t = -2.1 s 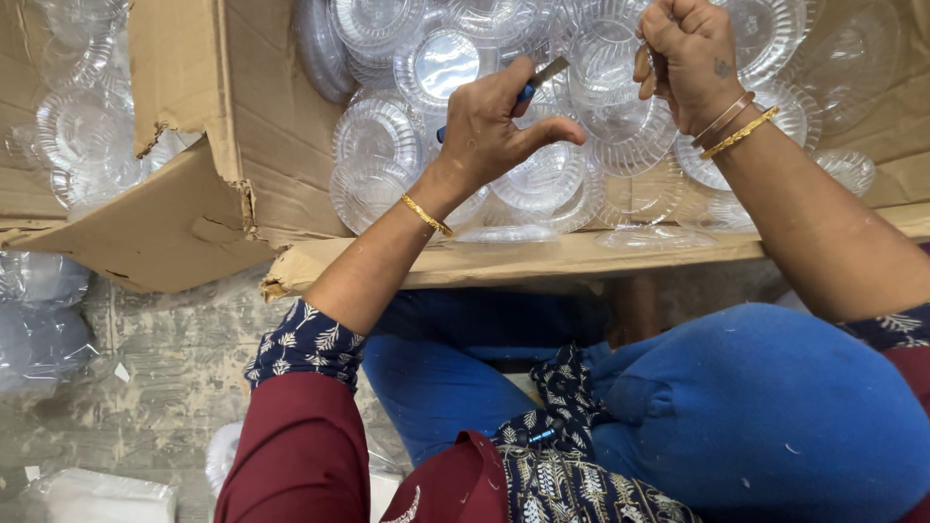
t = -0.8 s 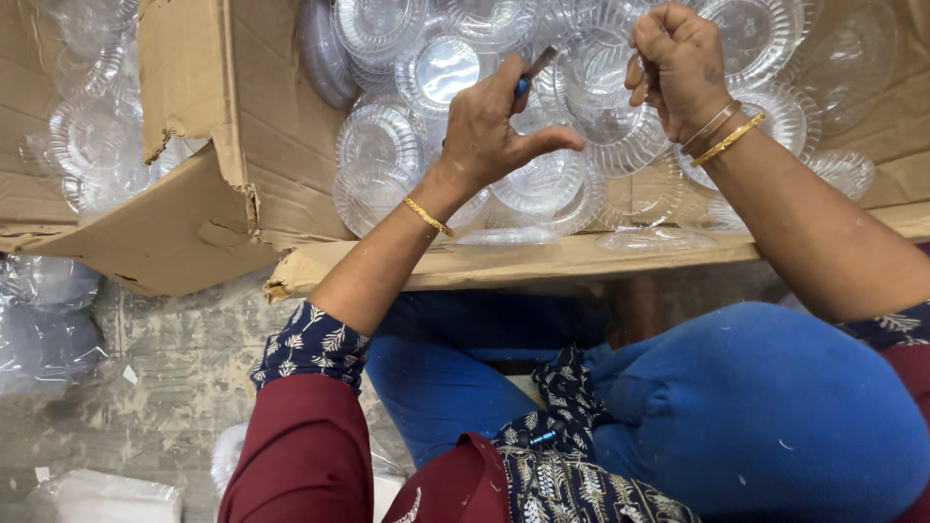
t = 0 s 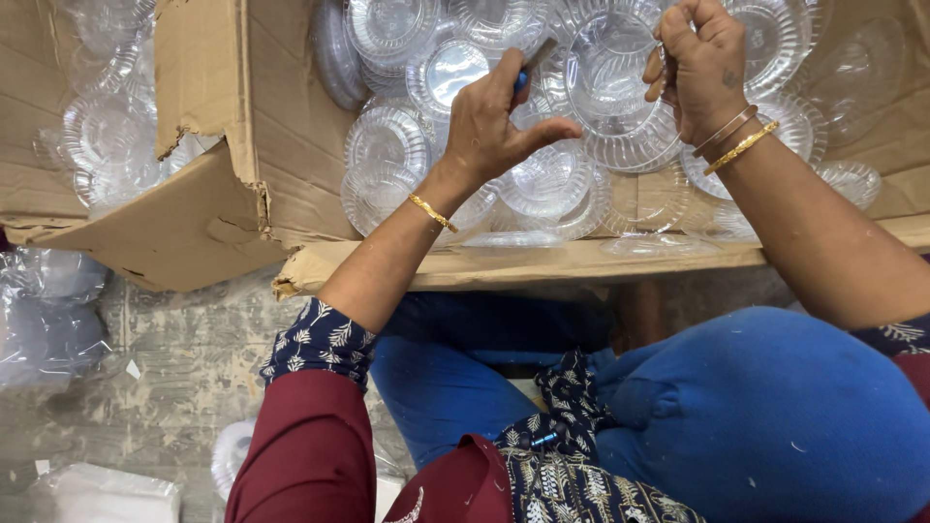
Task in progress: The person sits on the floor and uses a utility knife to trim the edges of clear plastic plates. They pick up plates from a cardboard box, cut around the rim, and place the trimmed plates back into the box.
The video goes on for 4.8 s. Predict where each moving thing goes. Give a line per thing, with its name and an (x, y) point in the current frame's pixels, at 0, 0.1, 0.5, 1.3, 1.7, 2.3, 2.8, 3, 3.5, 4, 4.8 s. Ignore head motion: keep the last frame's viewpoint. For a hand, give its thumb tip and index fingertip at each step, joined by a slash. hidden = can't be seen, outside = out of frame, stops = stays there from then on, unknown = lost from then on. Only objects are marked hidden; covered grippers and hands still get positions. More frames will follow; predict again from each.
blue utility knife: (516, 84) (516, 88) (516, 100) (512, 84) (510, 75) (515, 86) (515, 99) (513, 104) (510, 87) (513, 81) (509, 75)
left hand: (578, 142)/(525, 94) (578, 142)/(524, 101) (581, 136)/(525, 111) (576, 140)/(528, 88) (570, 146)/(527, 77) (580, 156)/(525, 94) (582, 159)/(528, 112) (580, 165)/(525, 119) (574, 151)/(526, 95) (569, 152)/(526, 91) (567, 137)/(524, 75)
right hand: (669, 9)/(665, 31) (668, 11)/(664, 33) (664, 16)/(661, 35) (662, 21)/(655, 46) (660, 20)/(653, 44) (658, 23)/(655, 47) (661, 22)/(656, 46) (654, 27)/(651, 46) stops

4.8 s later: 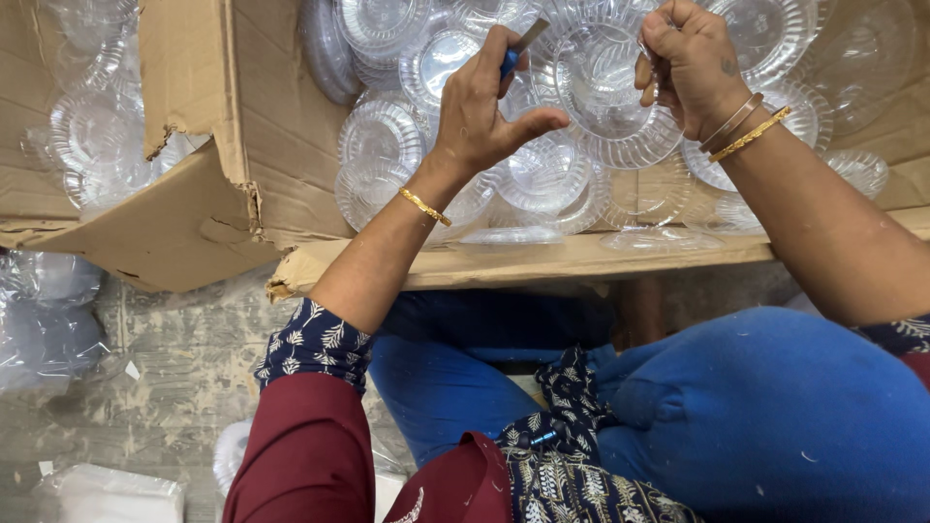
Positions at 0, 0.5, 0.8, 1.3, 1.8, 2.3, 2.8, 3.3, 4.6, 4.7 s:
left hand: (565, 129)/(519, 65) (561, 121)/(518, 70) (555, 125)/(521, 69) (553, 125)/(511, 98) (552, 125)/(514, 76) (554, 117)/(515, 72) (558, 114)/(518, 73) (560, 130)/(517, 34) (551, 137)/(513, 48) (551, 138)/(514, 63)

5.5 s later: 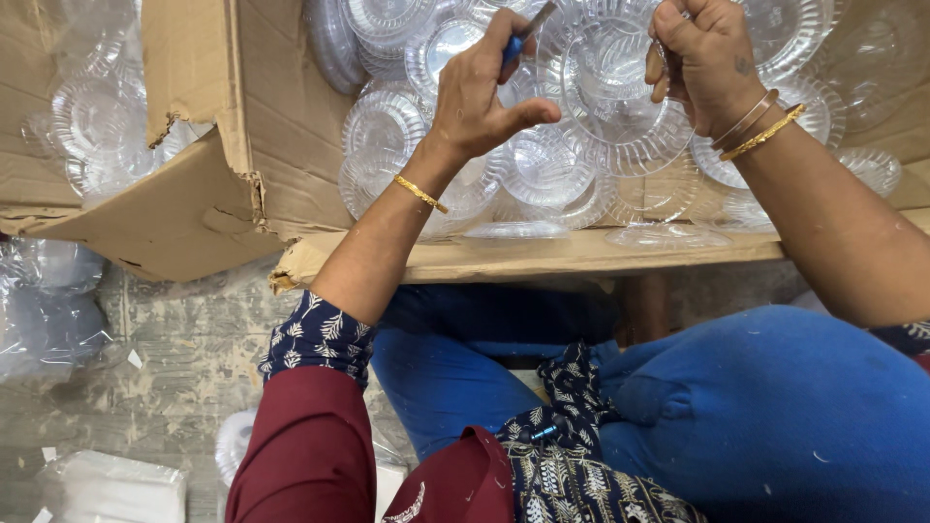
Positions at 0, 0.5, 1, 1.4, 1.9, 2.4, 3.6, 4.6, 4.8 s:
blue utility knife: (510, 51) (510, 83) (506, 60) (506, 70) (506, 84) (504, 75) stops
left hand: (554, 122)/(521, 57) (566, 115)/(516, 95) (561, 103)/(515, 67) (561, 112)/(511, 92) (557, 89)/(512, 102) (544, 75)/(513, 91) (566, 121)/(525, 70) (565, 105)/(519, 79) (569, 107)/(518, 70)

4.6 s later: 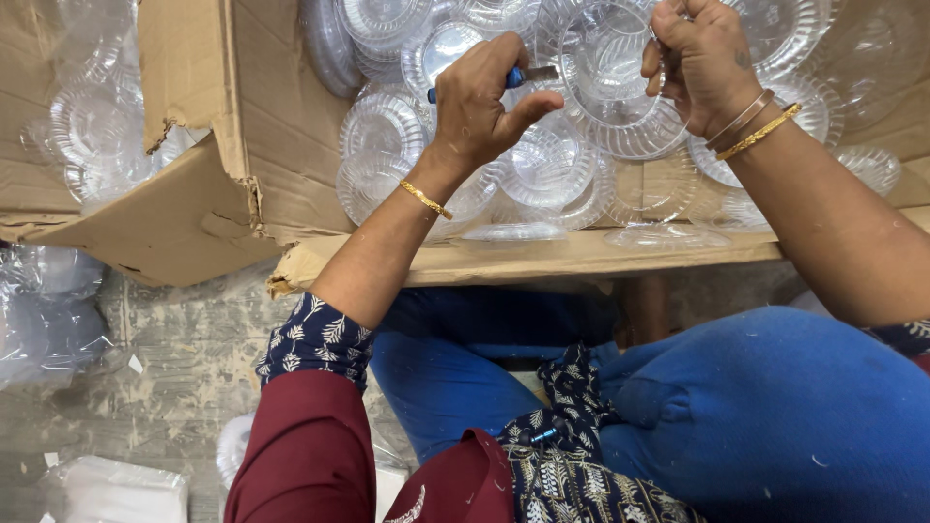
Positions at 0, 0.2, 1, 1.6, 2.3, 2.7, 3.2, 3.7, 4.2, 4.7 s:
blue utility knife: (498, 81) (498, 75) (501, 68) (501, 76) (501, 78) (506, 68) (499, 81) (489, 68) (479, 52) (491, 82)
clear ribbed plastic plate: (623, 74) (623, 74) (619, 73) (625, 61) (626, 58) (619, 56) (618, 57) (606, 56) (602, 51) (614, 44)
left hand: (561, 107)/(515, 81) (565, 108)/(514, 72) (568, 121)/(518, 68) (567, 94)/(518, 69) (561, 86)/(520, 70) (551, 74)/(516, 69) (576, 106)/(518, 79) (565, 108)/(503, 66) (547, 93)/(490, 46) (556, 84)/(506, 81)
right hand: (659, 7)/(659, 22) (659, 6)/(657, 19) (655, 9)/(655, 25) (660, 8)/(663, 23) (658, 9)/(661, 27) (647, 28)/(652, 35) (644, 26)/(652, 33) (640, 23)/(644, 29) (638, 23)/(643, 29) (653, 12)/(657, 21)

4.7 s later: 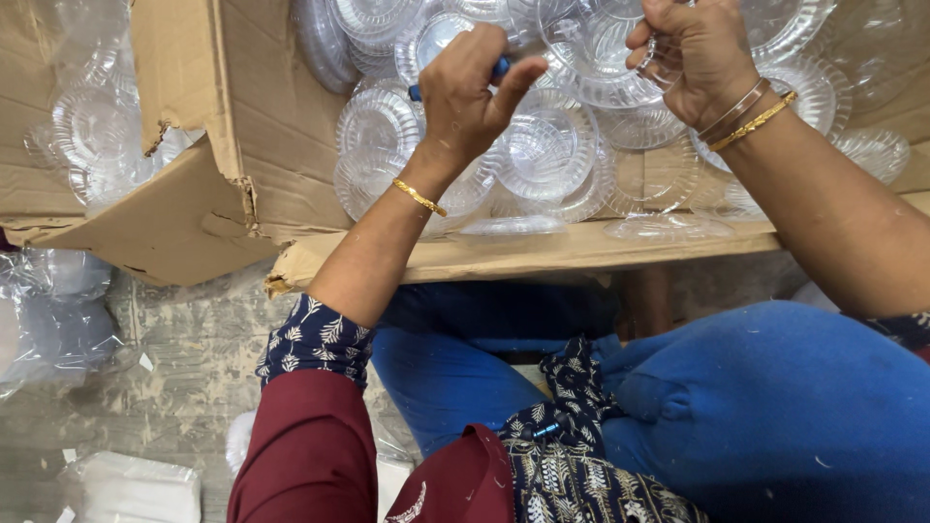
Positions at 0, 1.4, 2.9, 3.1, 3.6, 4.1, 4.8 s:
blue utility knife: (484, 73) (469, 65) (475, 64) (478, 65) (476, 92) (495, 100) (462, 84)
clear ribbed plastic plate: (610, 29) hidden outside outside outside outside outside
left hand: (549, 72)/(499, 71) (524, 49)/(488, 59) (541, 65)/(497, 55) (542, 70)/(497, 60) (556, 100)/(518, 79) (574, 125)/(538, 101) (535, 90)/(506, 70)

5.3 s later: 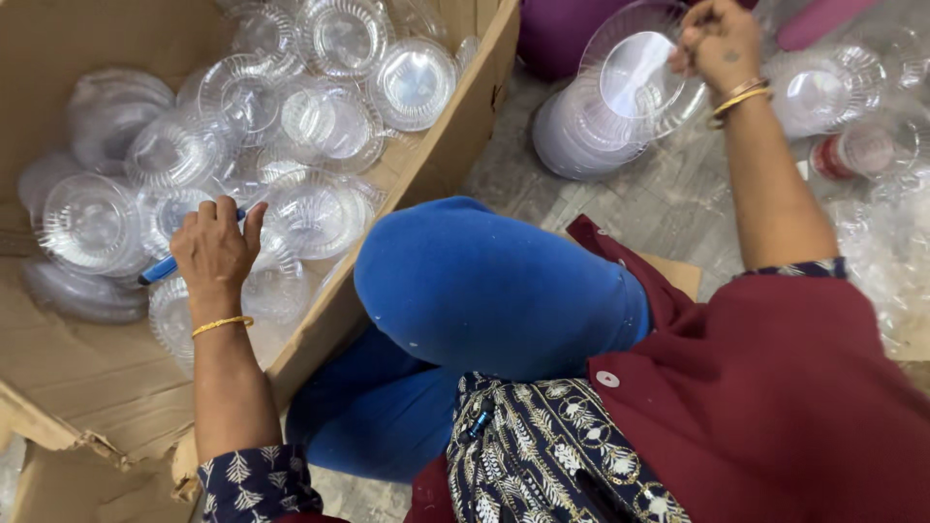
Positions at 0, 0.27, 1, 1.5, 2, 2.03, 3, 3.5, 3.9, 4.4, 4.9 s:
blue utility knife: (203, 244) (198, 240) (187, 252) (195, 246) (204, 244) (203, 239) (139, 250) (145, 235) (123, 244) (139, 266) (137, 244)
clear ribbed plastic plate: (644, 70) (612, 108) (643, 148) (643, 148) hidden hidden hidden hidden hidden hidden hidden
clear ribbed plastic plate: (90, 222) (90, 222) (90, 222) (90, 222) (90, 222) (90, 222) (90, 222) (83, 209) (79, 223) (306, 171) (319, 179)
left hand: (263, 205)/(231, 223) (259, 208)/(228, 217) (253, 221)/(222, 228) (253, 215)/(224, 227) (254, 204)/(230, 204) (254, 203)/(229, 201) (157, 224)/(150, 222) (151, 198)/(138, 211) (126, 206)/(118, 227) (155, 232)/(139, 246) (151, 208)/(142, 223)
right hand: (684, 21)/(682, 15) (630, 95)/(658, 51) outside outside outside/(446, 437) (400, 492)/(385, 414) (173, 132)/(176, 115) (117, 193)/(105, 146) (105, 188)/(86, 169) (322, 152)/(297, 126) (297, 132)/(289, 136)

